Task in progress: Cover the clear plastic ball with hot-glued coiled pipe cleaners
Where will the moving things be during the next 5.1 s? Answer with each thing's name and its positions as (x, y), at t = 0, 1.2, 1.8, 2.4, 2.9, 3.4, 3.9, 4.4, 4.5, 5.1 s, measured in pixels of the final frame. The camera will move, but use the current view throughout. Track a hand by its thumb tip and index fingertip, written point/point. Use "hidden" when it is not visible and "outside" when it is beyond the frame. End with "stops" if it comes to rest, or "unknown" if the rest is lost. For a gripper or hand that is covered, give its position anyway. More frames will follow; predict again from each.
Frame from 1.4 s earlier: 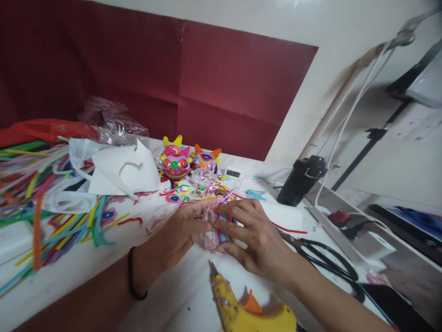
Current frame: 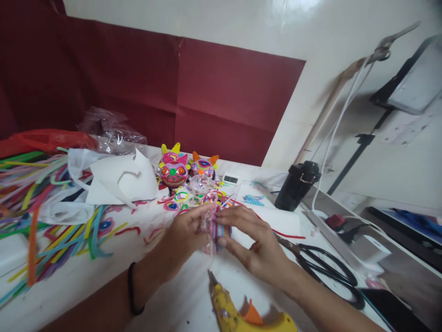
clear plastic ball wrapped in pipe cleaners: (214, 231) (222, 230) (221, 228) (222, 232) (222, 237) (219, 234) (222, 227) (225, 222) (226, 222) (239, 242)
left hand: (215, 237)/(218, 205) (217, 245)/(226, 210) (213, 243)/(226, 212) (219, 245)/(227, 214) (222, 248)/(226, 214) (227, 242)/(223, 215) (225, 240)/(225, 212) (225, 231)/(218, 204) (224, 231)/(217, 203) (224, 252)/(229, 217)
right hand: (220, 242)/(215, 226) (222, 230)/(226, 227) (226, 226)/(234, 222) (225, 228)/(233, 220) (225, 227)/(233, 221) (222, 230)/(233, 221) (227, 224)/(239, 211) (236, 212)/(248, 203) (239, 209)/(246, 198) (251, 213)/(247, 222)

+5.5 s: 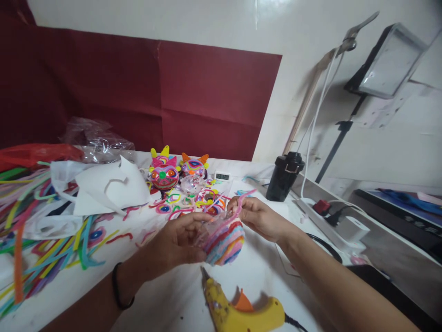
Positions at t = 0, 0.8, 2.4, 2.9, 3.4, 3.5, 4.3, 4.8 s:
clear plastic ball wrapped in pipe cleaners: (222, 240) (218, 241) (208, 236) (214, 244) (216, 247) stops
yellow hot glue gun: (233, 312) (233, 312) hidden (255, 290) (255, 290) (254, 291) (260, 291) (262, 292)
left hand: (209, 256)/(213, 221) (212, 228)/(208, 239) (204, 222)/(197, 233) (209, 232)/(202, 244) (214, 233)/(205, 246) (213, 233)/(205, 247) (215, 236)/(208, 249) (217, 235)/(208, 248)
right hand: (235, 211)/(234, 219) (223, 211)/(225, 224) unknown

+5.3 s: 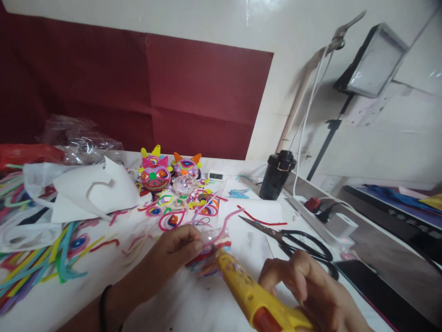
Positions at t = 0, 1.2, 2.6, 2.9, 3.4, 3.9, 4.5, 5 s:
yellow hot glue gun: (255, 299) (272, 274) (277, 265) (276, 267) (278, 266) (280, 262) (281, 260) (277, 276)
left hand: (207, 240)/(197, 254) (206, 240)/(193, 255) (207, 240)/(195, 255) (207, 242)/(196, 257) (207, 240)/(195, 256) (205, 238)/(194, 253) (202, 236)/(193, 253) (198, 235)/(193, 250)
right hand: outside/(300, 301) (304, 304)/(300, 266) (311, 303)/(302, 259) (313, 303)/(301, 261) (314, 303)/(306, 260) (317, 301)/(308, 258) (313, 293)/(308, 255) (317, 312)/(302, 263)

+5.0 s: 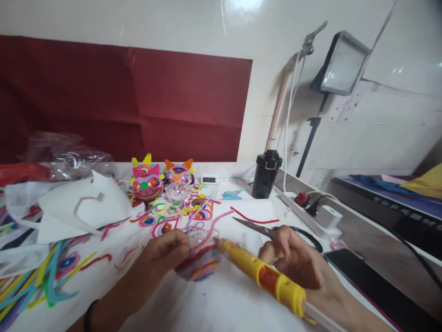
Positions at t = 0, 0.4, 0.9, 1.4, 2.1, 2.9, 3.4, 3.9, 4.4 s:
clear plastic ball wrapped in pipe cleaners: (197, 256) (196, 251) (190, 235) (193, 243) (193, 241) (193, 243) (193, 248) (193, 251) (193, 254)
yellow hot glue gun: (263, 274) (265, 282) (223, 310) (222, 314) stops
left hand: (189, 242)/(185, 257) (185, 237)/(181, 252) (178, 232)/(176, 244) (184, 240)/(177, 256) (185, 238)/(181, 253) (182, 237)/(176, 252) (176, 238)/(173, 249) unknown
right hand: (296, 303)/(287, 258) (279, 307)/(289, 268) (237, 331)/(238, 326) (209, 227)/(206, 225) (204, 228)/(212, 233) (204, 232)/(216, 229) (207, 236)/(209, 221) (210, 236)/(210, 228) (213, 241)/(209, 231)

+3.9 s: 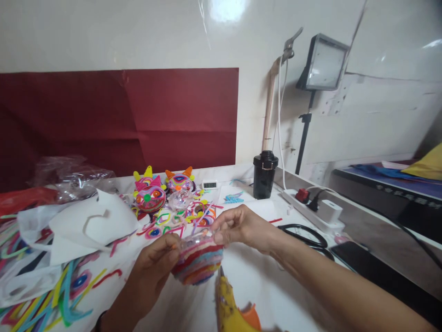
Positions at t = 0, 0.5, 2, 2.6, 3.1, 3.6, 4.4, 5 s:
clear plastic ball wrapped in pipe cleaners: (198, 258) (199, 261) (205, 263) (206, 263) (206, 262) (205, 262) (210, 276) (202, 268)
right hand: (212, 242)/(212, 234) (215, 247)/(212, 238) (220, 242)/(223, 238) (223, 239)/(224, 235) (221, 241)/(223, 237) (219, 243)/(222, 238) (209, 272)/(213, 257) (208, 264)/(211, 251)

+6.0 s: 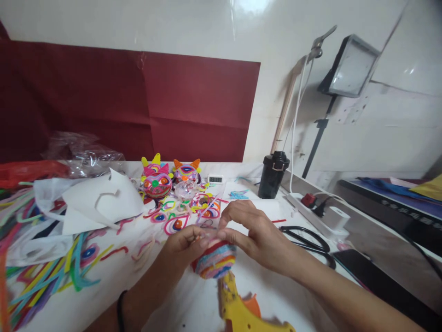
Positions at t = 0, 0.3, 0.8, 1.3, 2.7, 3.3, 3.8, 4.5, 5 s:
clear plastic ball wrapped in pipe cleaners: (214, 254) (208, 244) (204, 238) (207, 234) (219, 241) stops
yellow hot glue gun: (242, 316) (242, 316) (266, 295) (285, 278) hidden (284, 293) (285, 288) (289, 286) (297, 280)
left hand: (213, 239)/(211, 244) (204, 228)/(204, 235) (200, 225)/(199, 230) (199, 231)/(198, 235) (209, 254)/(214, 253) (209, 254)/(213, 254) (208, 253)/(213, 253) (208, 252)/(211, 252) (207, 250)/(209, 253)
right hand: (218, 232)/(222, 230) (237, 249)/(241, 252) unknown

